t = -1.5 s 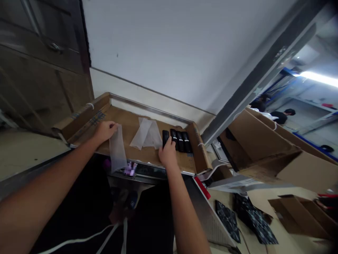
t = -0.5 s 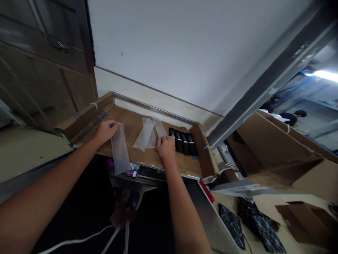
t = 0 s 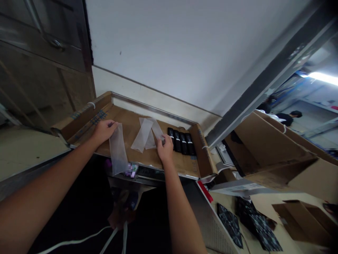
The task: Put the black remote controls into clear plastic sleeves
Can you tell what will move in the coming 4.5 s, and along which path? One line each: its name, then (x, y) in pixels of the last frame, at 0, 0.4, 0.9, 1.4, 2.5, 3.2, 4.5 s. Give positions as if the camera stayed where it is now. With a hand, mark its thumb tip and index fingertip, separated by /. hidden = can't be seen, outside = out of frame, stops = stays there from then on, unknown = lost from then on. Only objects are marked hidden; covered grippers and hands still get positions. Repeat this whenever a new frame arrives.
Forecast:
clear plastic sleeve: (118, 148) (118, 148) (118, 149) (118, 149) (148, 136) stops
clear plastic sleeve: (158, 131) (158, 132) (157, 131) (151, 137) (150, 141) stops
left hand: (118, 124)/(117, 127) (118, 124)/(117, 128) (118, 124)/(118, 127) (118, 124)/(118, 127) (145, 113)/(143, 115) (130, 124)/(130, 126) (130, 125)/(131, 127)
right hand: (161, 139)/(161, 136) (164, 138)/(162, 136) (154, 136)/(161, 132) (165, 134)/(164, 134) unknown

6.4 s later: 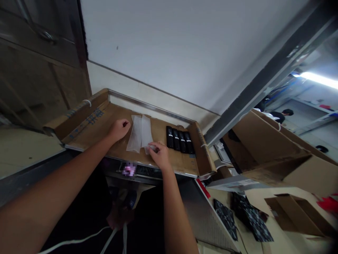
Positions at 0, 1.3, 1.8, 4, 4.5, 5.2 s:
clear plastic sleeve: (147, 134) (156, 227) (133, 210) hidden hidden (102, 196)
black remote control: (170, 137) (170, 137) (170, 137) (170, 134) (162, 134) (145, 189)
left hand: (129, 124)/(130, 127) (117, 205)/(121, 191) (133, 217)/(139, 206) unknown
right hand: (149, 148)/(148, 145) (159, 233)/(159, 239) (148, 210)/(142, 213) (165, 139)/(170, 138) (161, 140)/(168, 140) (169, 182)/(165, 182)

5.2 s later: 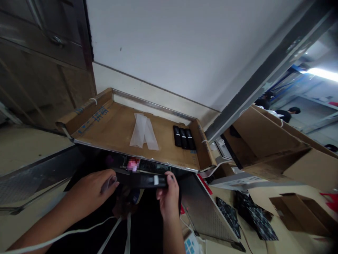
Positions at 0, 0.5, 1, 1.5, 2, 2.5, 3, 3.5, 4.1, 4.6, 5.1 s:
clear plastic sleeve: (108, 186) (80, 202) (79, 202) (83, 195) (88, 191) (86, 189) (86, 187) (84, 188) (96, 185) (130, 199) (131, 199)
black remote control: (148, 181) (137, 197) (137, 196) (131, 196) (132, 196) (132, 194) (132, 194) (126, 197) (127, 197) (133, 202) (132, 200)
left hand: (116, 182)/(113, 186) (115, 203)/(124, 195) (115, 200)/(123, 192) (120, 198)/(124, 195) (115, 204)/(131, 187) (114, 189)/(122, 181) (115, 188)/(115, 189) (109, 193)/(109, 197) (119, 198)/(120, 202) (128, 199)/(126, 205) (129, 197)/(127, 203)
right hand: (170, 175)/(167, 175) (155, 189)/(154, 190) (155, 190)/(154, 191) (147, 192)/(147, 192) (148, 191)/(148, 192) (147, 191)/(147, 192) (147, 191)/(147, 192) (140, 195)/(142, 195) (132, 199)/(129, 194) (133, 202)/(132, 194) (131, 200)/(133, 198)

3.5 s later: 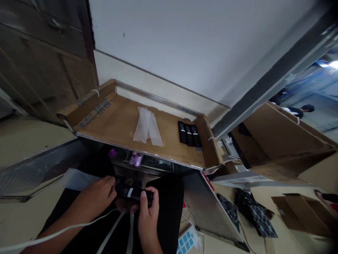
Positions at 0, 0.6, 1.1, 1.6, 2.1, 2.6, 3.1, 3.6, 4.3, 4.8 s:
clear plastic sleeve: (87, 181) (99, 179) (134, 195) (134, 194) (139, 194) (129, 193) (128, 187) (126, 183) (123, 191) (120, 189)
black remote control: (129, 193) (130, 193) (136, 198) (136, 195) (132, 195) (128, 195) (125, 181) (122, 179) (120, 185) (116, 183)
left hand: (112, 187)/(113, 191) (123, 192)/(123, 197) (132, 194)/(129, 200) (132, 192)/(130, 198) (138, 194)/(135, 198) (130, 179)/(136, 187) (122, 171)/(124, 173) (117, 168)/(119, 169) (118, 169)/(120, 171) (111, 168)/(115, 169)
right hand: (144, 191)/(145, 190) (135, 195)/(132, 189) (137, 198)/(135, 190) (135, 195)/(136, 193) (142, 193)/(138, 194) (138, 194)/(135, 183) (141, 199)/(141, 192) (134, 198)/(136, 198) (135, 201)/(134, 204) (141, 204)/(138, 215)

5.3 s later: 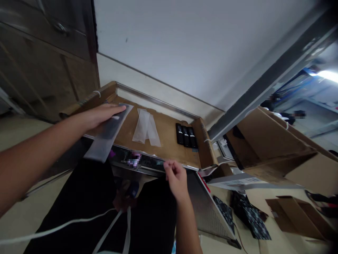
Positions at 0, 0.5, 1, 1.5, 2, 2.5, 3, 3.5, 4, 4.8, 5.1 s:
clear plastic sleeve: (109, 132) (111, 117) (106, 114) stops
clear plastic sleeve: (141, 127) (141, 127) (141, 127) (141, 127) (141, 127) (142, 127) (142, 124) (141, 121) (142, 122) (144, 118) (144, 118)
black remote control: (113, 123) (115, 113) (110, 109) stops
black remote control: (180, 133) (180, 133) (180, 132) (177, 132) (174, 131) (173, 131) (177, 130) (176, 128) (176, 129) (172, 133) (164, 139)
left hand: (120, 111)/(119, 119) (124, 107)/(120, 99) (130, 120)/(127, 115) (128, 123)/(124, 117) (130, 123)/(129, 119) (139, 143)/(138, 135) (138, 135)/(137, 136) (137, 133)/(136, 135) (136, 132)/(137, 133) (141, 126)/(140, 128) (147, 126)/(145, 128)
right hand: (165, 162)/(163, 167) (169, 143)/(168, 145) (176, 139)/(180, 139) (175, 137)/(180, 140) (171, 138)/(177, 139) (170, 136)/(175, 138) (177, 133)/(180, 136) (180, 132)/(180, 133) (181, 131)/(180, 133) (182, 136)/(180, 140) (176, 138)/(176, 142)

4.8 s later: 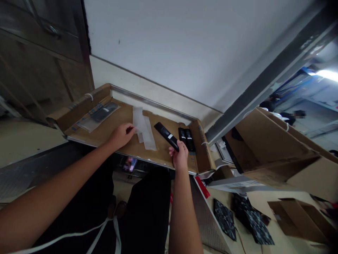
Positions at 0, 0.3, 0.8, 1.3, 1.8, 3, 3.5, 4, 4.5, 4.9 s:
clear plastic sleeve: (138, 120) (139, 120) (139, 119) (134, 117) (133, 118) (133, 128) (133, 129) (137, 133) (128, 124) (119, 119)
black remote control: (167, 136) (159, 142) (155, 139) (157, 138) (149, 134) (134, 129) (131, 128) (134, 132) (125, 121) (119, 115)
left hand: (135, 129)/(135, 131) (142, 129)/(140, 131) (143, 131)/(142, 132) (143, 133)/(144, 133) (144, 133)/(145, 134) (146, 143)/(146, 143) (147, 147)/(146, 146) (141, 133)/(136, 127) (130, 124)/(129, 117) (121, 117)/(124, 111)
right hand: (178, 139)/(176, 143) (172, 141)/(171, 145) (166, 139)/(166, 144) (167, 139)/(166, 143) (158, 136)/(155, 137) (146, 141)/(148, 140) (148, 144)/(146, 142) (149, 139)/(147, 138) (146, 142)/(144, 140) (147, 141)/(145, 141)

